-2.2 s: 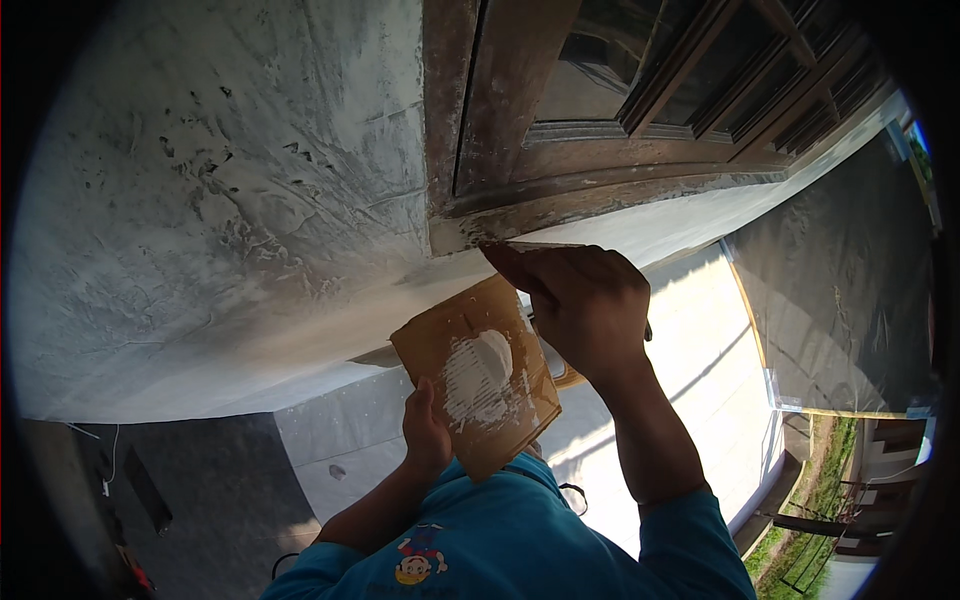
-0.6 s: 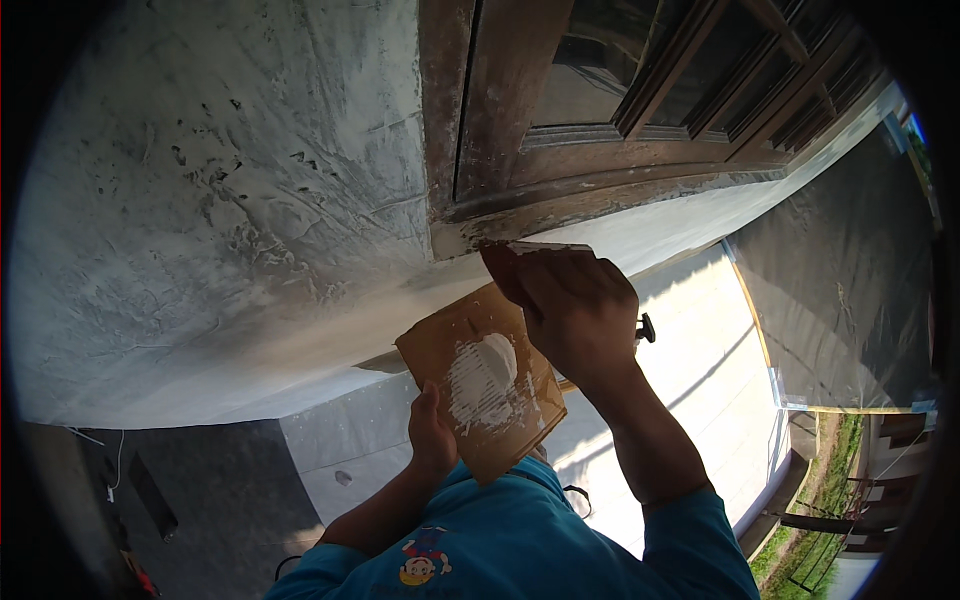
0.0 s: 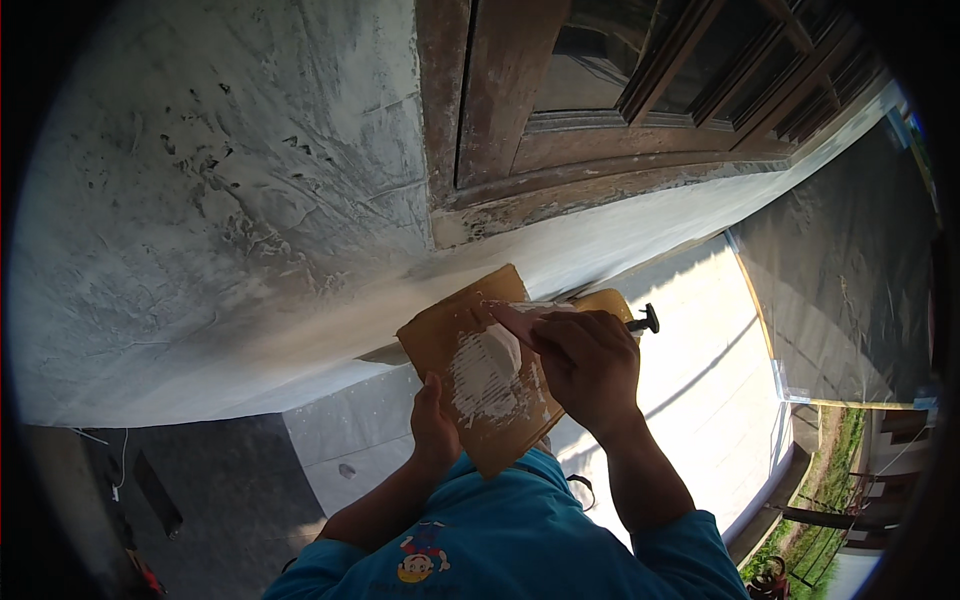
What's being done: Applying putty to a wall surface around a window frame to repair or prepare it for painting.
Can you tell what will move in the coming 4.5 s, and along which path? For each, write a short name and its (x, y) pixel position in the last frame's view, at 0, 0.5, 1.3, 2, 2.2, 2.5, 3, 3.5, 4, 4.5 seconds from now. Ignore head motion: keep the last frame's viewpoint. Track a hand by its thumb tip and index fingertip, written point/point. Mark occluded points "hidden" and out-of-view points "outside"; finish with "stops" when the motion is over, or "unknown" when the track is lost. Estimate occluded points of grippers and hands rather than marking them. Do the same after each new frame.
cardboard palette with white putty: (482, 371) (514, 357) (619, 341) (616, 372) (609, 393) (607, 394) (618, 359) (626, 364) (620, 368) (618, 368)
red plastic putty scraper: (522, 319) (576, 384) (661, 377) (628, 413) (619, 436) (620, 439) (629, 398) (627, 413) (619, 416) (615, 418)
spray bottle with black trigger: (642, 321) (642, 321) (642, 321) (642, 321) (642, 321) (642, 324) (730, 363) (714, 400) (693, 411) (686, 416)
left hand: (426, 373)/(455, 354) (465, 365)/(497, 349) (626, 386)/(608, 363) (622, 424)/(605, 393) (609, 443)/(591, 411) (609, 449)/(592, 414) (620, 408)/(607, 370) (618, 415)/(618, 376) (609, 416)/(614, 381) (604, 419)/(611, 384)
right hand: (547, 348)/(543, 329) (602, 385)/(602, 361) (678, 381)/(684, 371) (649, 349)/(661, 321) (624, 347)/(638, 315) (618, 338)/(626, 322) (698, 385)/(690, 352) (672, 416)/(666, 387) (658, 420)/(655, 393) (654, 423)/(653, 397)

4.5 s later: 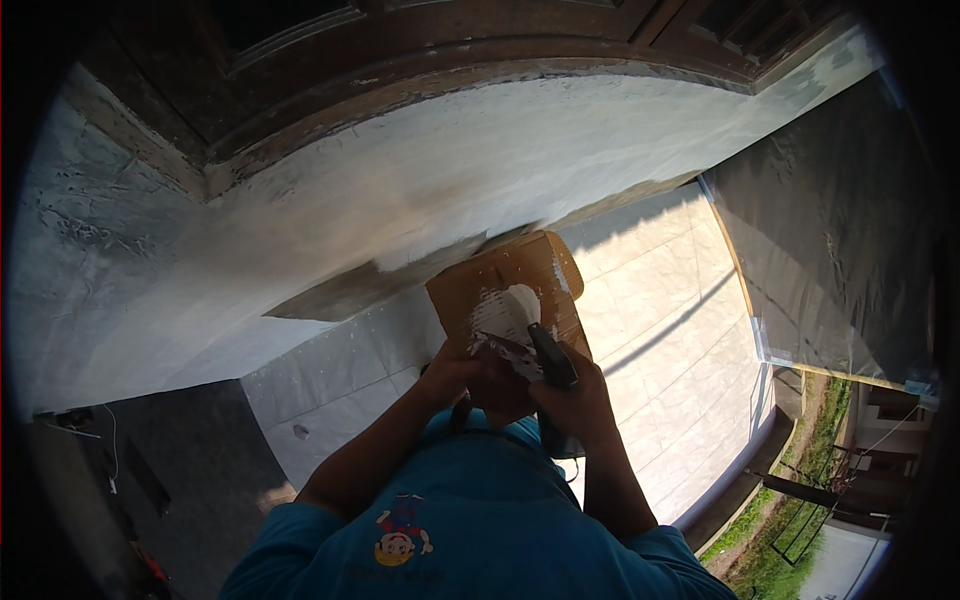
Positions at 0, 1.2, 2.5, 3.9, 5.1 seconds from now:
cardboard palette with white putty: (506, 316) (501, 319) (487, 297) (519, 276) (512, 313)
red plastic putty scraper: (502, 375) (502, 377) (502, 345) (534, 321) (581, 295)
spray bottle with black trigger: (555, 382) (561, 389) (569, 262) (583, 251) (583, 251)
left hand: (487, 376)/(499, 334) (486, 378)/(495, 333) (488, 352)/(470, 319) (497, 319)/(499, 290) (492, 374)/(505, 332)
right hand: (536, 385)/(542, 353) (543, 392)/(544, 355) (559, 259)/(570, 248) (547, 372)/(547, 319) (599, 310)/(612, 281)

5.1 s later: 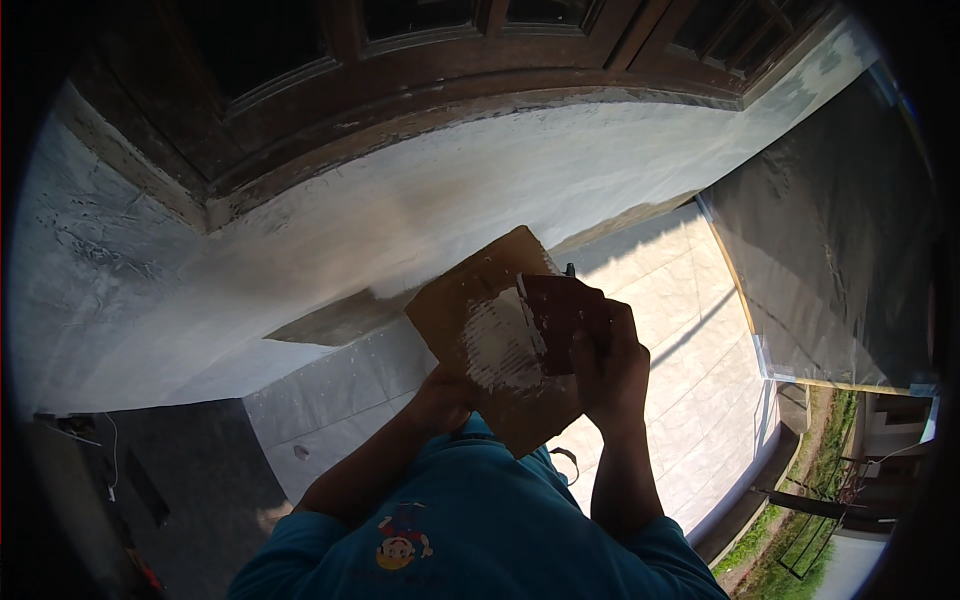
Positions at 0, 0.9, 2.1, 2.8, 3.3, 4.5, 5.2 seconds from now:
red plastic putty scraper: (562, 321) (508, 358) (574, 318) (518, 329) (506, 333) (543, 336) (534, 358)
left hand: (479, 397)/(492, 357) (494, 400)/(499, 355) (463, 397)/(480, 371) (467, 388)/(489, 354) (464, 382)/(479, 342) (473, 406)/(489, 368) (480, 406)/(501, 368)
right hand: (580, 335)/(593, 307) (522, 405)/(513, 374) (598, 333)/(602, 304) (517, 377)/(528, 341) (513, 378)/(517, 347) (562, 361)/(568, 332) (543, 380)/(549, 351)

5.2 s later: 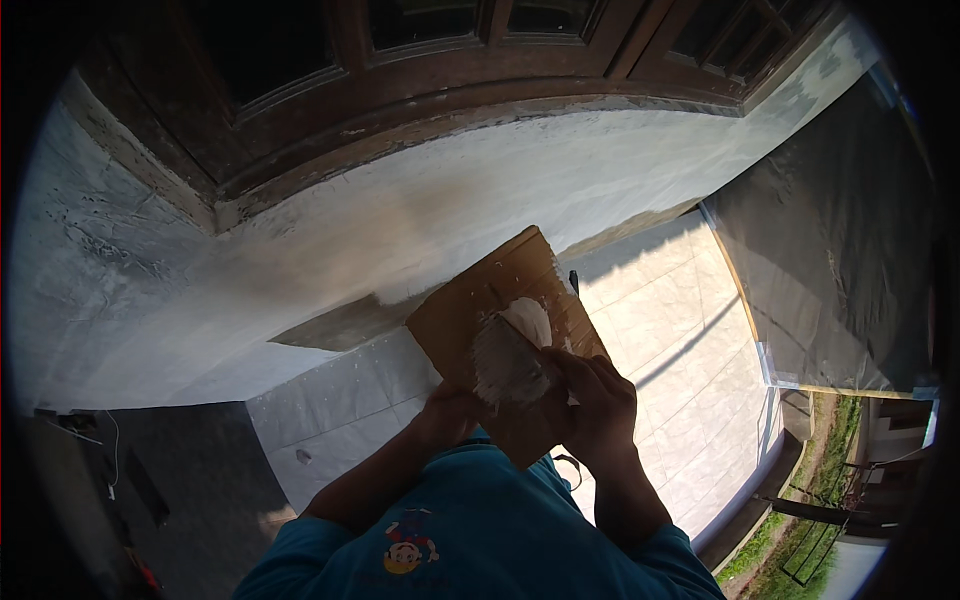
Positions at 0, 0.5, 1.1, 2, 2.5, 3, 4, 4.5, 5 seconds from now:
cardboard palette with white putty: (513, 342) (506, 340) (501, 338) (502, 336) (491, 332) (484, 320) (473, 313) stops
red plastic putty scraper: (534, 361) (525, 346) (568, 322) (555, 335) (522, 352) (510, 350) (511, 326) (509, 317) (554, 309)
left hand: (481, 409)/(502, 372) (482, 398)/(500, 351) (469, 408)/(488, 370) (477, 400)/(496, 368) (469, 390)/(484, 354) (437, 340)/(473, 320) (445, 357)/(466, 332) (422, 346)/(453, 321) (416, 343)/(452, 317)
right hand: (543, 383)/(549, 355) (525, 390)/(529, 364) (594, 347)/(588, 315) (583, 355)/(577, 328) (558, 374)/(541, 358) (537, 379)/(531, 356) (537, 356)/(531, 328) (524, 360)/(524, 333) (581, 327)/(576, 299)

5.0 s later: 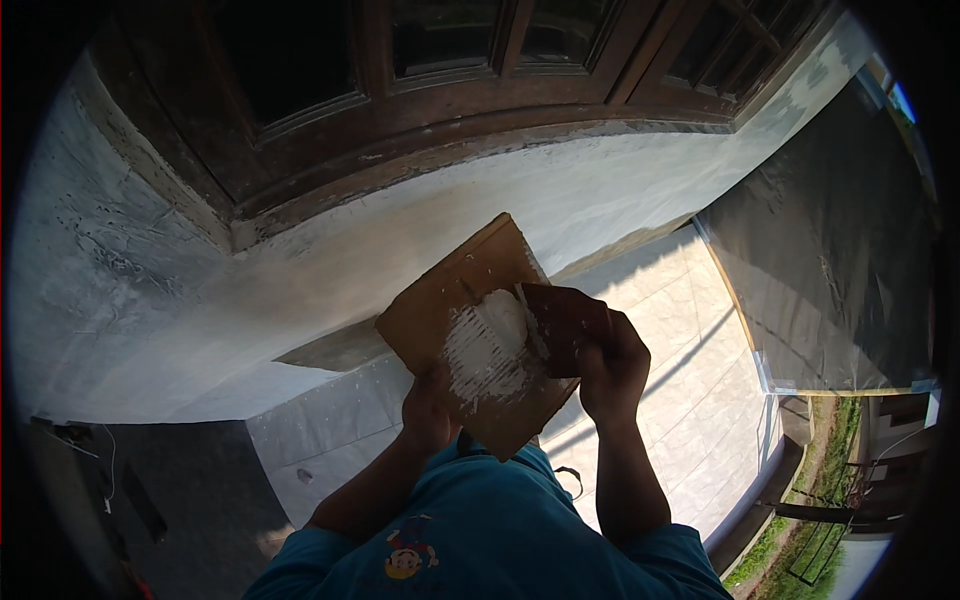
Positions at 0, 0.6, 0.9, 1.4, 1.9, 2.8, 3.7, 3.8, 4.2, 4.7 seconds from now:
cardboard palette with white putty: (482, 336) (486, 348) (484, 348) (482, 347) (480, 347) (483, 340) (388, 370) (370, 378) (268, 404) hidden
red plastic putty scraper: (561, 327) (573, 334) (568, 340) (567, 338) (519, 349) (505, 365) (409, 402) (395, 399) (225, 246) (224, 247)
right hand: (587, 344)/(582, 317) (598, 342)/(592, 317) (594, 345)/(588, 322) (590, 347)/(585, 321) (555, 372)/(547, 351) (514, 399)/(514, 382) (428, 409)/(416, 388) (414, 394)/(403, 376) (250, 284)/(234, 248) (233, 290)/(206, 261)

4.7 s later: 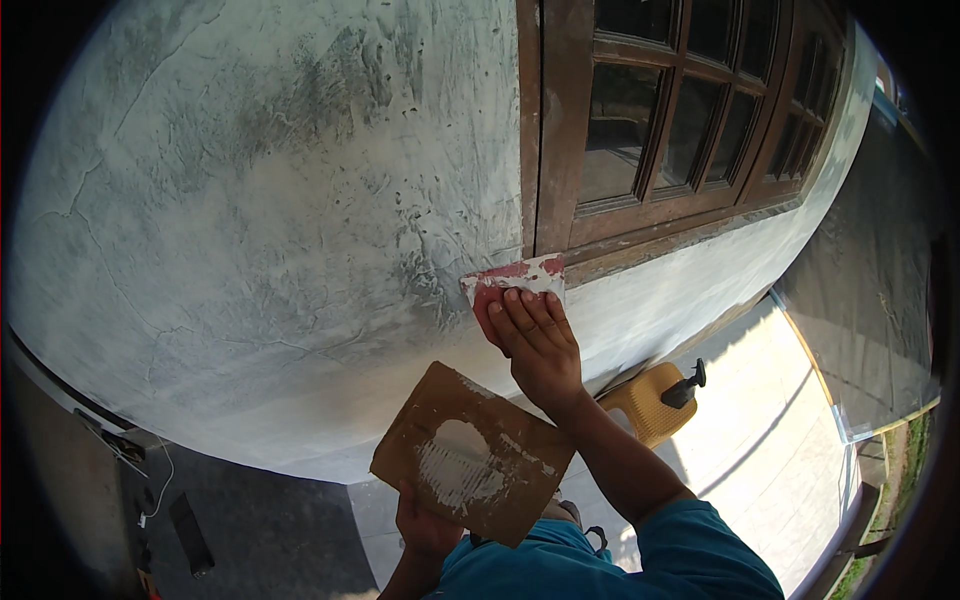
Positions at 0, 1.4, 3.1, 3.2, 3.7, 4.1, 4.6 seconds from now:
red plastic putty scraper: (513, 292) (524, 301) (541, 258) (540, 239) (511, 222) (493, 211) (521, 250)
right hand: (510, 332)/(495, 301) (525, 340)/(507, 311) (546, 318)/(529, 279) (541, 301)/(523, 257) (511, 279)/(489, 234) (497, 276)/(472, 226) (519, 306)/(497, 270)

